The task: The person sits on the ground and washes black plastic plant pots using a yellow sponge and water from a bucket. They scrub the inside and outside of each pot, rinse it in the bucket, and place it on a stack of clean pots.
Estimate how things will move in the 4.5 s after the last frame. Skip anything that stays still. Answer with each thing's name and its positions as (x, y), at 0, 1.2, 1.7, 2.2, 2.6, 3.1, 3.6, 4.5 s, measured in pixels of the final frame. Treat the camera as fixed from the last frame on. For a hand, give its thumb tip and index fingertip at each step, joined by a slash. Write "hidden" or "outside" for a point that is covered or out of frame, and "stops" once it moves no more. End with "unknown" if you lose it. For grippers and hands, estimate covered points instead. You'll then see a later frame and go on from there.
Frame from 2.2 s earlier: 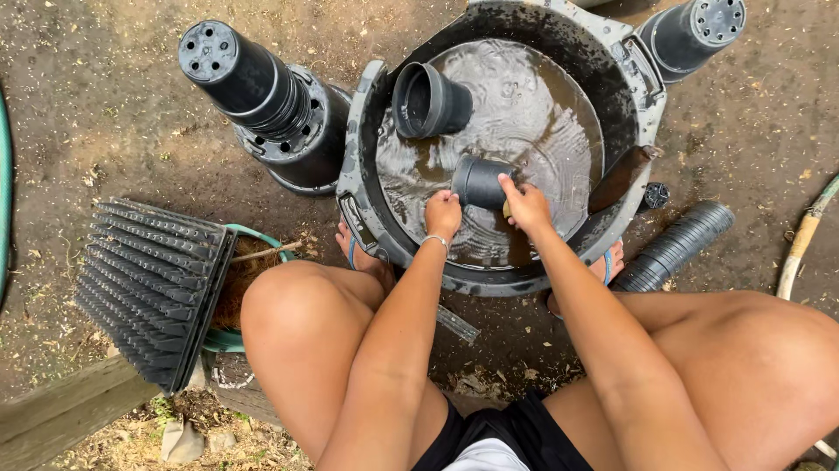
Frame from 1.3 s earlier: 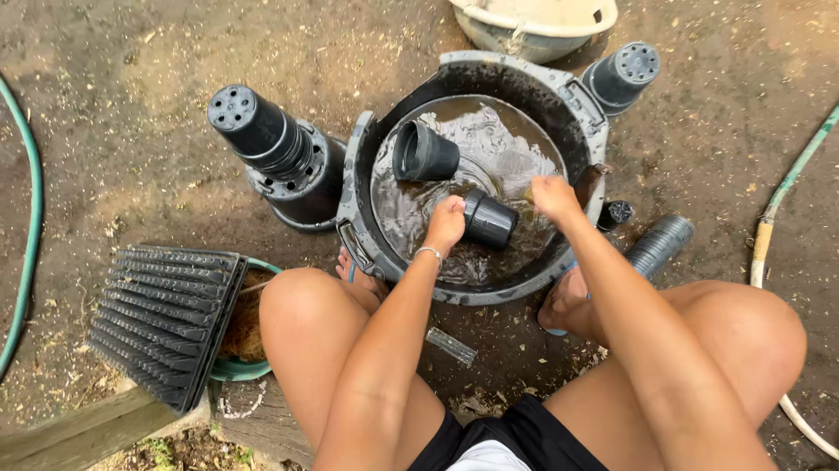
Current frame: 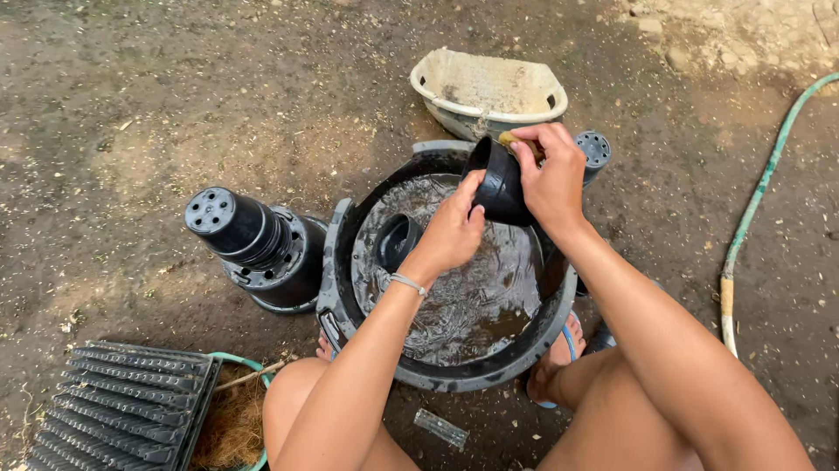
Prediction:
black plastic plant pot: (501, 181) (473, 173) (483, 176) (468, 161) (435, 156) (414, 189) (396, 188) (425, 199)
yellow sponge: (509, 139) (457, 201) (456, 203) (456, 205) (448, 204) (479, 177) (449, 215) (486, 196)
left hand: (480, 208)/(487, 171) (456, 205)/(465, 164) (462, 205)/(462, 159) (427, 175)/(435, 160) (393, 183)/(416, 165) (388, 193)/(404, 180) (375, 189)/(388, 179) (372, 154)/(399, 166)
right hand: (517, 143)/(517, 133) (469, 211)/(464, 197) (474, 221)/(465, 205) (469, 224)/(458, 205) (456, 221)/(456, 205) (478, 182)/(483, 170) (446, 219)/(451, 210) (485, 193)/(486, 185)

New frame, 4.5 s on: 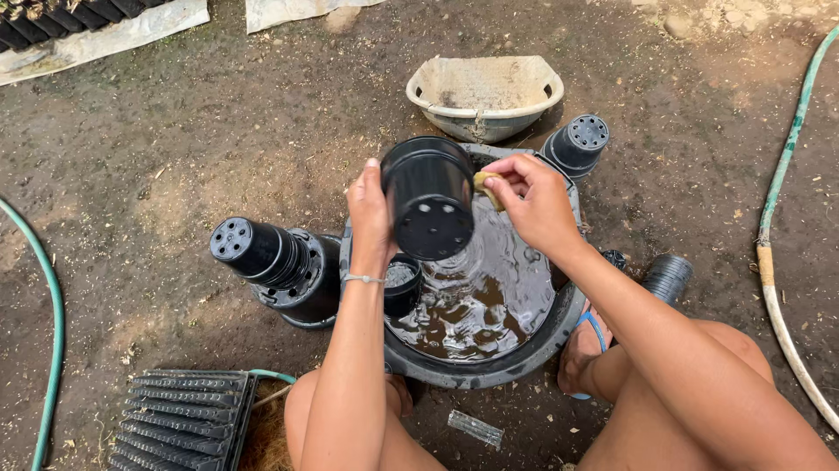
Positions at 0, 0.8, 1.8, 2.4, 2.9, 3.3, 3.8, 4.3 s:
black plastic plant pot: (429, 198) (464, 222) (440, 190) (420, 182) (421, 187) (434, 192) (435, 202) (454, 223)
yellow sponge: (488, 184) (475, 180) (444, 237) (455, 202) (420, 239) (479, 169) (473, 175) (478, 192)
left hand: (371, 161)/(399, 168) (435, 174)/(434, 196) (393, 195)/(408, 191) (392, 197)/(407, 186) (388, 208)/(405, 198) (418, 188)/(430, 181) (378, 174)/(401, 178) (423, 170)/(417, 195)
right hand: (486, 182)/(486, 174) (479, 186)/(481, 172) (457, 254)/(447, 239) (468, 206)/(461, 192) (433, 255)/(423, 237) (483, 171)/(487, 161) (477, 185)/(477, 176) (482, 193)/(480, 184)

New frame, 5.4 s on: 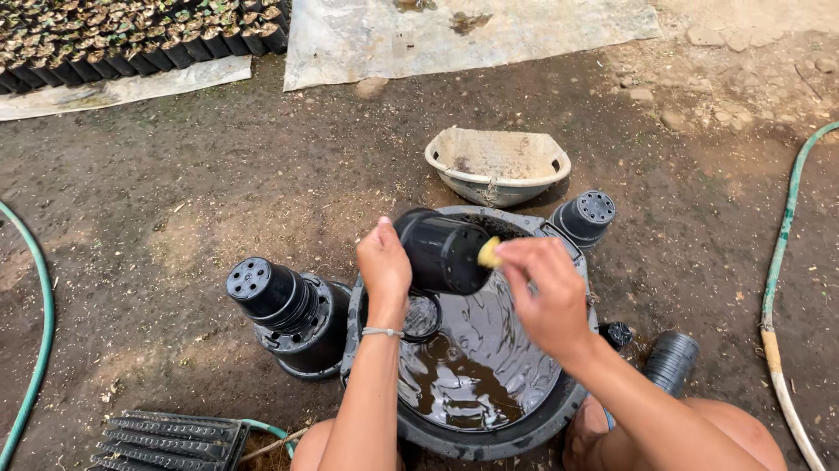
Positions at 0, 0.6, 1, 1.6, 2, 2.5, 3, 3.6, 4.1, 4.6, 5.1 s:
black plastic plant pot: (443, 254) (426, 246) (433, 248) (440, 251) (412, 242) (412, 232) (463, 239) (458, 227) (468, 216) (432, 224) (451, 229)
yellow sponge: (489, 253) (486, 247) (501, 222) (471, 240) (487, 241) (489, 254) (484, 228) (510, 251) (516, 257) (501, 233) (502, 230)
left hand: (383, 217)/(394, 248) (364, 225)/(381, 251) (371, 222)/(386, 249) (379, 221)/(390, 251) (347, 219)/(364, 247) (353, 224)/(376, 236) (441, 232)/(440, 223) (480, 271)/(488, 249) (427, 239)/(446, 256) (393, 218)/(424, 203) (425, 228)/(443, 222)
right hand: (505, 262)/(504, 252) (501, 257)/(501, 246) (511, 232)/(509, 220) (483, 254)/(481, 240) (500, 249)/(499, 236) (498, 256)/(496, 244) (491, 239)/(491, 227) (502, 239)/(505, 232) (514, 239)/(516, 238) (504, 246)/(511, 216) (470, 270)/(470, 265)

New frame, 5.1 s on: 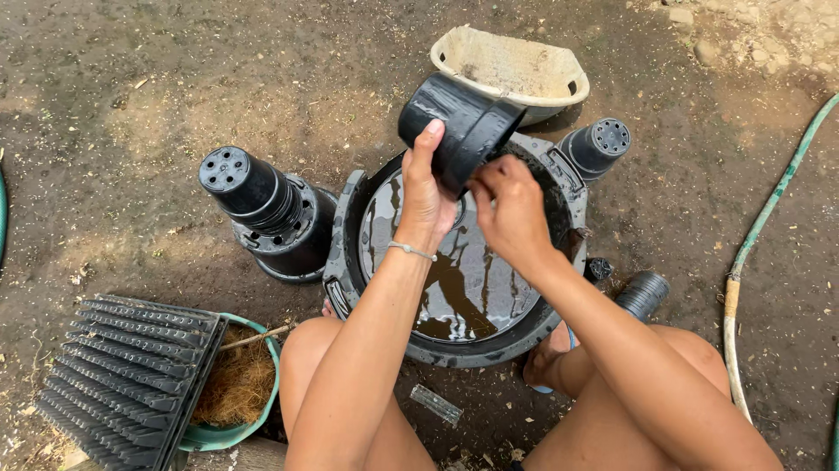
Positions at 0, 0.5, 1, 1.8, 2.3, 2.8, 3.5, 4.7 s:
black plastic plant pot: (459, 131) (461, 129) (459, 142) (492, 151) (470, 152) (472, 164) (485, 177) (495, 188)
yellow sponge: (517, 139) (518, 136) (498, 142) (537, 126) (452, 196) (510, 138) hidden hidden
left hand: (431, 126)/(451, 123) (415, 114)/(454, 104) (416, 111)/(448, 107) (441, 128)/(480, 132) (418, 123)/(454, 128) (432, 130)/(460, 140) (455, 137)/(480, 152) (461, 138)/(493, 156)
right hand: (473, 181)/(475, 175) (518, 145)/(523, 126) (509, 164)/(509, 137) (537, 128)/(546, 121) (467, 214)/(459, 201) (520, 152)/(518, 137) (500, 181)/(496, 173) (496, 175)/(489, 164)

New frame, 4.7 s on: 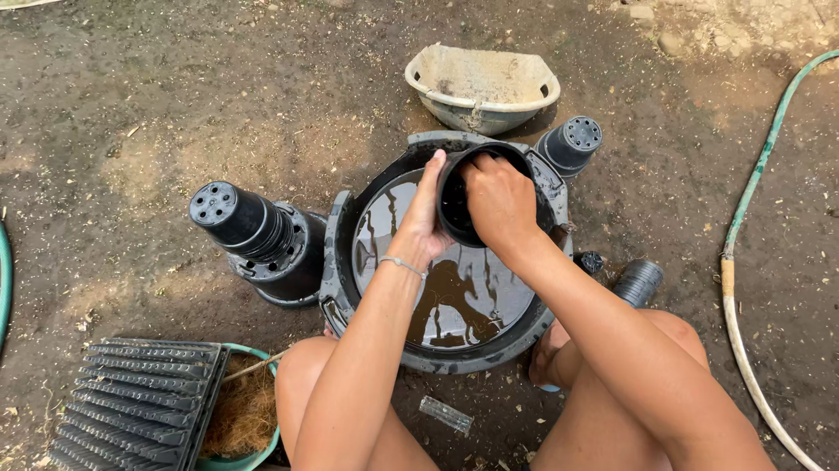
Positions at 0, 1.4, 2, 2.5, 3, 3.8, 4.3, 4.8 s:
black plastic plant pot: (475, 195) (462, 194) (466, 190) (467, 171) (433, 188) (422, 259) (421, 266) (412, 263)
yellow sponge: hidden hidden hidden hidden (450, 229) (459, 286) hidden hidden
left hand: (435, 150)/(469, 165) (427, 147)/(448, 179) (433, 145)/(451, 165) (420, 136)/(442, 146) (422, 159)/(398, 177) (432, 256)/(385, 251) (419, 258)/(410, 279) (428, 260)/(381, 263)
right hand: (473, 182)/(465, 172) (462, 201)/(458, 183) (465, 207)/(467, 206) (446, 209)/(441, 197) (452, 237)/(441, 229) (458, 281)/(454, 271) (449, 306)/(449, 298) (447, 293)/(458, 298)

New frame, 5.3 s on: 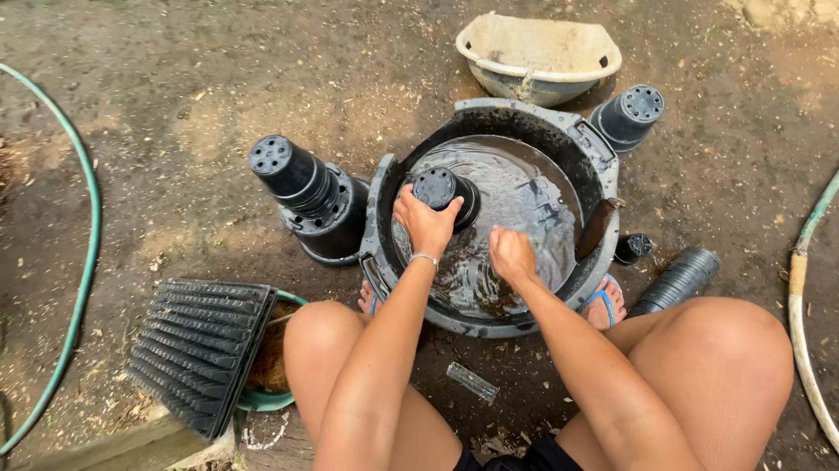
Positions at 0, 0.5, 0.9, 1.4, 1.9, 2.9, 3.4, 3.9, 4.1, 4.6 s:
black plastic plant pot: (444, 198) (304, 134) (249, 143) (275, 160) stops
black plastic plant pot: (545, 204) (545, 204) (545, 204) (545, 204) (520, 205) (500, 219) (495, 191) (503, 136) (506, 144) (485, 128)
yellow sponge: hidden hidden (512, 229) hidden hidden hidden (545, 186) (571, 160) (571, 167) (537, 161)
left hand: (461, 198)/(407, 183) (329, 125)/(244, 105) (273, 139)/(199, 119) (295, 175)/(271, 155) (381, 254)/(384, 225) (412, 253)/(403, 231) (438, 235)/(423, 217) (477, 130)/(496, 129) (478, 136)/(489, 154) (446, 122)/(457, 130)
right hand: (494, 227)/(496, 241) (497, 203)/(512, 212) (500, 232)/(517, 233) (540, 228)/(543, 226) (517, 241)/(561, 217) (506, 223)/(538, 231) (510, 188)/(546, 167) (550, 125)/(568, 115) (540, 141)/(549, 135) (505, 140)/(532, 132)

